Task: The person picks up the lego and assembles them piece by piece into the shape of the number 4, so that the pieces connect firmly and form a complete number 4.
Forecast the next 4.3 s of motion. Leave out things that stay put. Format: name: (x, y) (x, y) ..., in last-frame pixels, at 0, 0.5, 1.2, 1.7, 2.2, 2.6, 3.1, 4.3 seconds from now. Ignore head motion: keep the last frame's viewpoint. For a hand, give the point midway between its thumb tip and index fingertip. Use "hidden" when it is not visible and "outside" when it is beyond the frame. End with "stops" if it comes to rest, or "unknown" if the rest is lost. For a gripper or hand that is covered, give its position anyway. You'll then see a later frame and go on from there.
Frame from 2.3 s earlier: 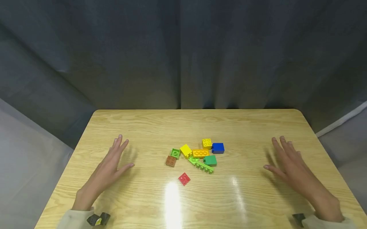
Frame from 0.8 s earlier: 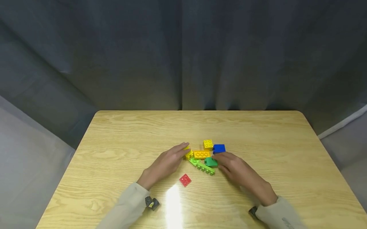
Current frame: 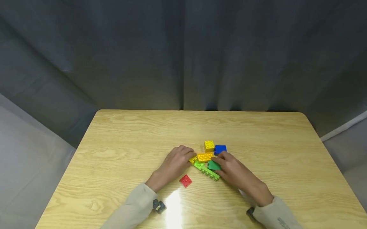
dark green square brick: (213, 165) (218, 166) (219, 161) (213, 158) (203, 156) (197, 156) (194, 156) (194, 157)
right hand: (218, 164) (221, 165) (224, 160) (217, 155) (208, 154) (203, 154) (199, 155) (199, 157)

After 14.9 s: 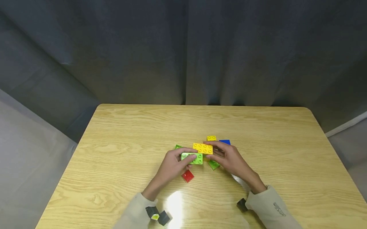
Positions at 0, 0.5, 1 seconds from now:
long lime green plate: (192, 158) (191, 147) (193, 146)
left hand: (201, 153) (201, 143) (204, 143)

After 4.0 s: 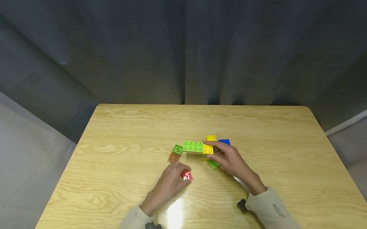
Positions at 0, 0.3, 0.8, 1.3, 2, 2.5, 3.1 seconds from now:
red square plate: (187, 175) (188, 169) (186, 156) (187, 153) hidden hidden hidden
left hand: (196, 174) (197, 169) (194, 153) (197, 150) (197, 142) (197, 141) (201, 141)

